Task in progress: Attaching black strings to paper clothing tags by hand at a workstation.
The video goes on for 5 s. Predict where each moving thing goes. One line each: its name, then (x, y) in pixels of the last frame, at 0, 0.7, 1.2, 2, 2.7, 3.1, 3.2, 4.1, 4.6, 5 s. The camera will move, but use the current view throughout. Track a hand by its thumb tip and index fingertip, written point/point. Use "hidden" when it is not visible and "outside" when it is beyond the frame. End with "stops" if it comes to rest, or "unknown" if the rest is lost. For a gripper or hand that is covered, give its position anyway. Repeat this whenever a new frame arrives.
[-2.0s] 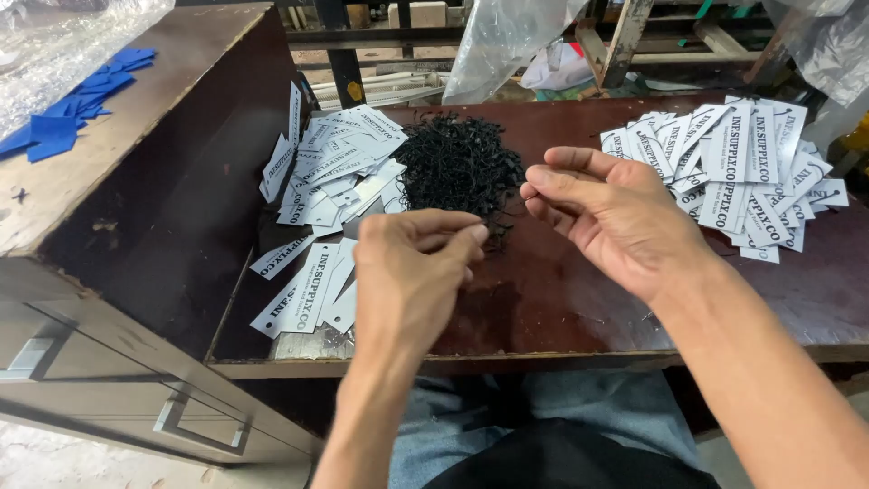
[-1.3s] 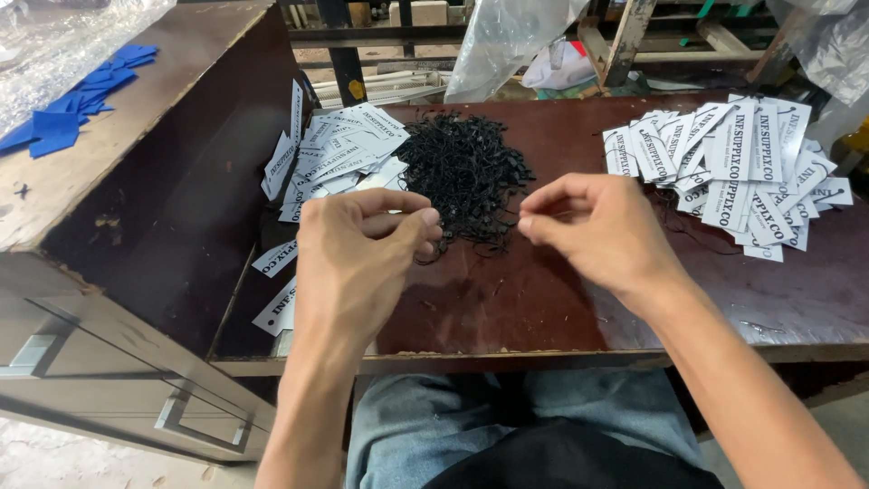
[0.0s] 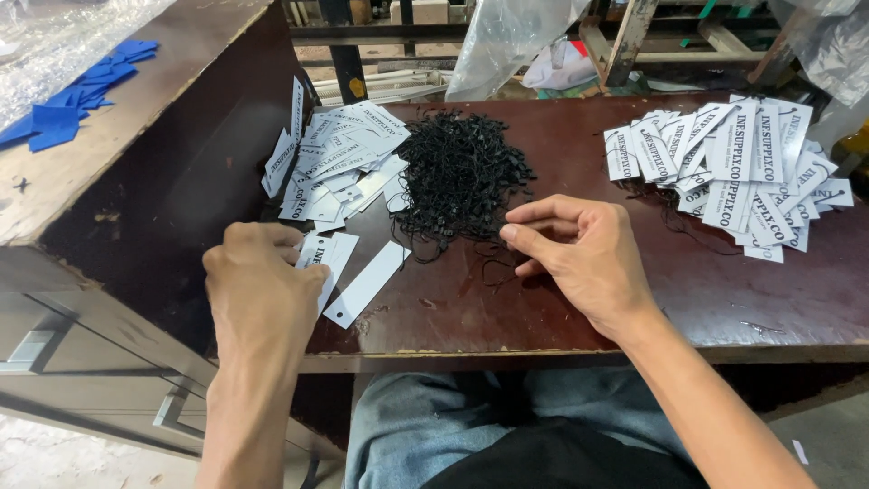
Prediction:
white printed paper tag: (312, 255) (391, 241) (445, 242) (448, 245) (449, 244) (448, 247) (450, 255) (470, 235) (445, 189) (432, 175)
black tag string: (500, 261) (486, 251) (494, 249) (498, 246) (481, 223) (481, 224) (474, 219) (452, 184) (449, 165) (449, 157)
left hand: (315, 268)/(292, 240) (395, 214)/(390, 196) (461, 213)/(461, 196) (464, 214)/(464, 208) (461, 216)/(459, 227) (462, 219)/(459, 225) (459, 220)/(461, 217) (443, 189)/(444, 198) (413, 161)/(411, 167) (390, 160)/(390, 172)
right hand: (506, 237)/(509, 222) (480, 219)/(481, 213) (482, 208)/(473, 208) (468, 200)/(465, 215) (470, 203)/(472, 193) (468, 201)/(467, 191) (461, 208)/(462, 201) (453, 183)/(457, 185) (487, 171)/(484, 171) (523, 161)/(519, 152)

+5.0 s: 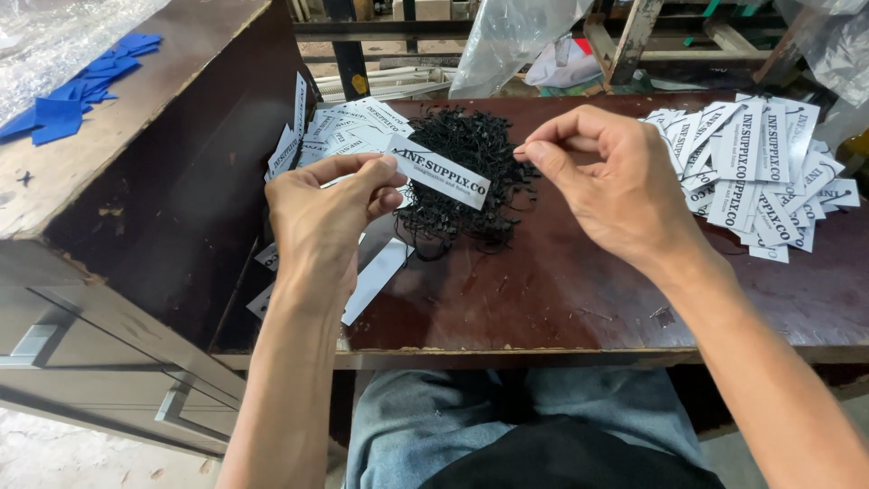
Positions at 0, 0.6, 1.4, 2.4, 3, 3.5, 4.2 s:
white printed paper tag: (439, 171) (422, 157) (460, 166) (685, 140) stops
black tag string: (455, 153) (469, 147) (412, 159) hidden hidden hidden hidden
left hand: (396, 156)/(395, 168) (378, 152)/(375, 162) (409, 162)/(413, 167) (423, 184)/(425, 190) (328, 216)/(332, 213) (309, 245)/(298, 228) (377, 232)/(377, 228)
right hand: (529, 157)/(526, 149) (579, 132)/(576, 138) (511, 181)/(509, 192) (720, 160)/(712, 169) (519, 196)/(517, 198) (505, 212)/(506, 219) (509, 219)/(505, 217)

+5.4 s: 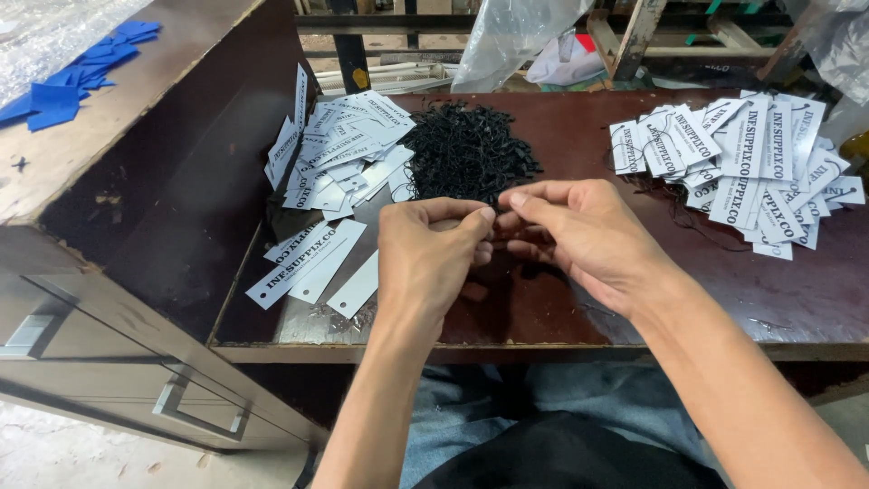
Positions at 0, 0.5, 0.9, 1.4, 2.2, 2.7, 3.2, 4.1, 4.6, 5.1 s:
white printed paper tag: (291, 265) (291, 265) (291, 265) (291, 265) (291, 265) (307, 256) (310, 243) (443, 191) (451, 210) (446, 220)
black tag string: (494, 231) (505, 225) (512, 226) (528, 218) (524, 226) (524, 232) (521, 229) (481, 230) (494, 234) (491, 227)
left hand: (488, 217)/(490, 212) (498, 226)/(507, 214) (502, 228)/(510, 216) (541, 285)/(544, 281) (430, 250)/(437, 241) (315, 280)/(288, 249) (307, 258)/(312, 264) (464, 215)/(463, 193) (456, 217)/(462, 191) (455, 204)/(458, 191)
right hand: (510, 198)/(497, 205) (493, 199)/(485, 217) (491, 186)/(484, 211) (507, 158)/(497, 173) (517, 137)/(513, 151) (503, 165)/(502, 176) (496, 171)/(496, 181) (463, 188)/(458, 194) (477, 189)/(470, 197) (469, 207)/(464, 210)

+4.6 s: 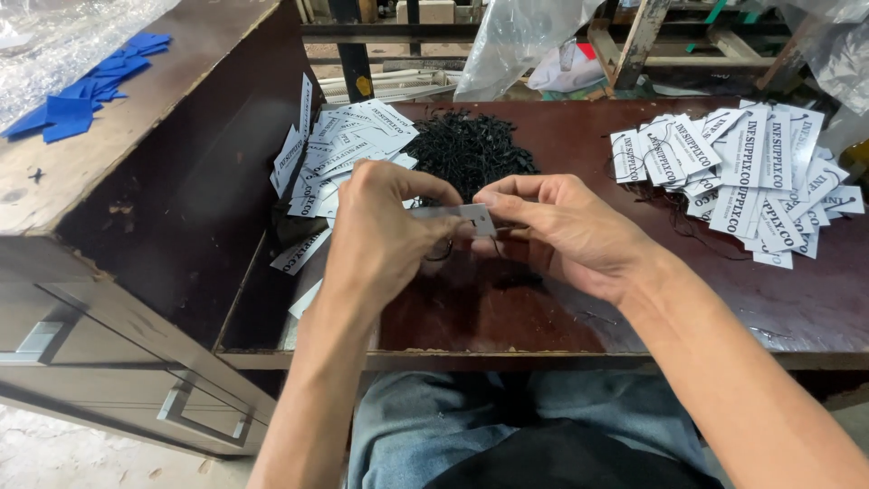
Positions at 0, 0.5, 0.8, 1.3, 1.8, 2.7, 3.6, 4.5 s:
white printed paper tag: (455, 221) (450, 231) (448, 233) (451, 230) (449, 250) (461, 234) (423, 201) (460, 203)
black tag string: (497, 244) (494, 238) (491, 239) (488, 228) (486, 220) (465, 193) (465, 191) (436, 189)
left hand: (460, 227)/(466, 202) (458, 215)/(462, 202) (455, 213)/(459, 202) (451, 220)/(458, 210) (455, 229)/(460, 222) (435, 206)/(433, 202) (387, 194)/(386, 193) (423, 183)/(420, 197)
right hand: (480, 200)/(473, 207) (472, 218)/(467, 220) (478, 211)/(472, 218) (482, 196)/(467, 220) (485, 202)/(472, 215) (493, 191)/(491, 187) (552, 189)/(552, 188) (514, 222)/(507, 224)

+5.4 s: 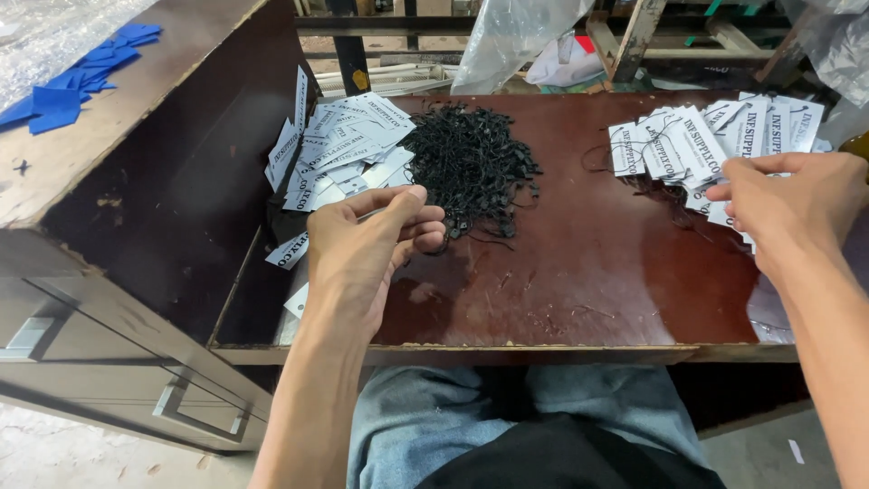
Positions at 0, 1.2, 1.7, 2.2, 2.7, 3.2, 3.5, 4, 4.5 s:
white printed paper tag: (699, 152) (657, 155) stops
black tag string: hidden (455, 231) (464, 226) (479, 232) (479, 243) (474, 241) (476, 239) (460, 238) (477, 230)
left hand: (420, 187)/(424, 195) (353, 249)/(351, 242) (391, 247)/(397, 246) (476, 208)/(482, 228) (479, 234)/(472, 235) (466, 243)/(461, 226) (472, 253)/(469, 235) (449, 220)/(439, 201) (469, 248)/(463, 230)
right hand: (736, 172)/(731, 176) (472, 232)/(459, 222) (464, 211)/(468, 222) (474, 235)/(482, 217) (467, 257)/(482, 224) (472, 206)/(467, 243) (466, 215)/(460, 228) (475, 198)/(475, 236) (471, 192)/(463, 204)

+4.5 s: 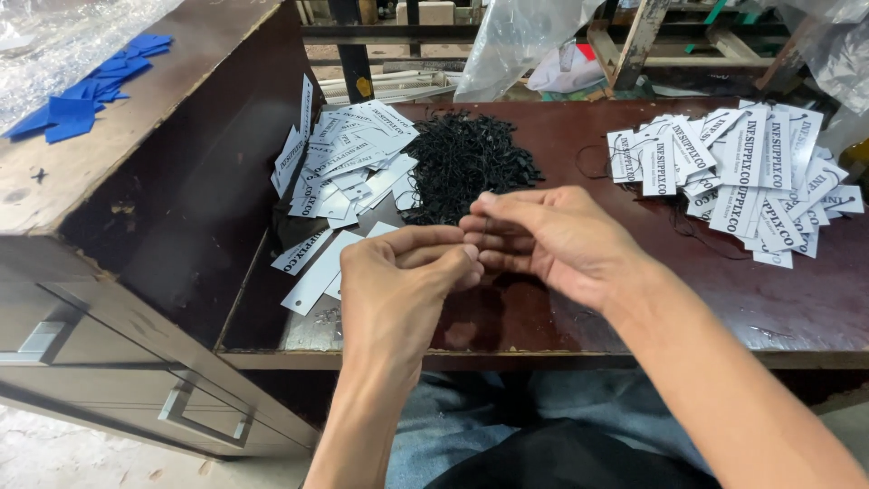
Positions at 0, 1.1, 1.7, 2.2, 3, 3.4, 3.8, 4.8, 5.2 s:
white printed paper tag: hidden hidden hidden hidden (360, 199) (357, 196) (367, 196) (436, 195) (449, 226)
black tag string: (481, 238) (537, 218) (542, 246) (541, 246) (543, 247) (543, 247) (541, 247) (471, 249) (477, 242)
left hand: (474, 255)/(467, 238) (478, 264)/(479, 261) (323, 224)/(304, 219) (312, 222)/(317, 231) (336, 199)/(279, 167) (329, 212)/(305, 190) (326, 207)/(328, 202) (416, 229)/(430, 207) (461, 233)/(464, 199)
right hand: (475, 201)/(467, 212) (534, 129)/(529, 140) (542, 196)/(534, 199) (544, 195)/(537, 201) (545, 194)/(538, 200) (544, 196)/(537, 200) (532, 195)/(523, 197) (468, 234)/(460, 218) (447, 227)/(446, 220)

